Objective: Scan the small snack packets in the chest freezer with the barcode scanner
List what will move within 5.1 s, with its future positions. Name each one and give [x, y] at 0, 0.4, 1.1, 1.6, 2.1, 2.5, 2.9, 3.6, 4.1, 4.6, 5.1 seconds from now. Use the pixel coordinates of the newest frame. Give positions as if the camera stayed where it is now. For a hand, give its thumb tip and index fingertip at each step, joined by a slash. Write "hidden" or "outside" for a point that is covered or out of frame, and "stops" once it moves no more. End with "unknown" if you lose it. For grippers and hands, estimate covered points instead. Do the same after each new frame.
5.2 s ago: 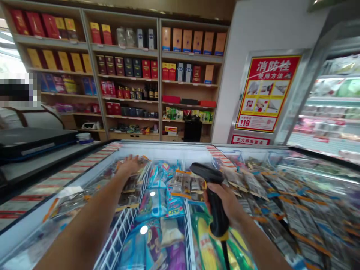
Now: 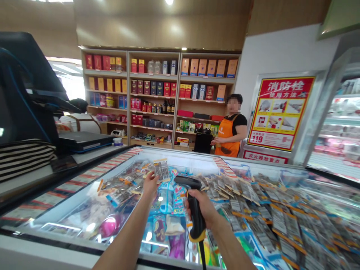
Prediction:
black and yellow barcode scanner: [194, 203] [208, 195] [194, 196] [192, 204] [188, 207] [211, 197] [225, 199] [183, 202] [190, 208] [193, 205] [197, 202]
clear snack packet with orange edge: [161, 171] [175, 182] hidden hidden hidden hidden hidden hidden hidden hidden hidden
clear snack packet with orange edge: hidden hidden [142, 181] [154, 177] [156, 173] [171, 174] [198, 185] hidden hidden hidden hidden
clear snack packet with blue edge: [119, 197] [119, 197] [119, 197] [119, 197] [119, 197] [119, 197] [119, 197] [115, 201] [155, 171] [160, 168] [160, 168]
left hand: [160, 176]/[158, 170] [173, 184]/[171, 177] [147, 186]/[145, 181] [153, 177]/[151, 172] [153, 176]/[149, 168] [168, 180]/[169, 171] [198, 193]/[198, 180] [129, 197]/[127, 194] [156, 174]/[157, 171] [161, 172]/[161, 169] [162, 174]/[154, 162]
right hand: [189, 190]/[186, 197] [205, 182]/[202, 188] [191, 182]/[188, 188] [187, 190]/[183, 196] [185, 192]/[181, 199] [208, 184]/[204, 189] [222, 185]/[220, 191] [181, 188]/[178, 194] [185, 194]/[182, 199] [188, 192]/[185, 198] [194, 189]/[189, 195]

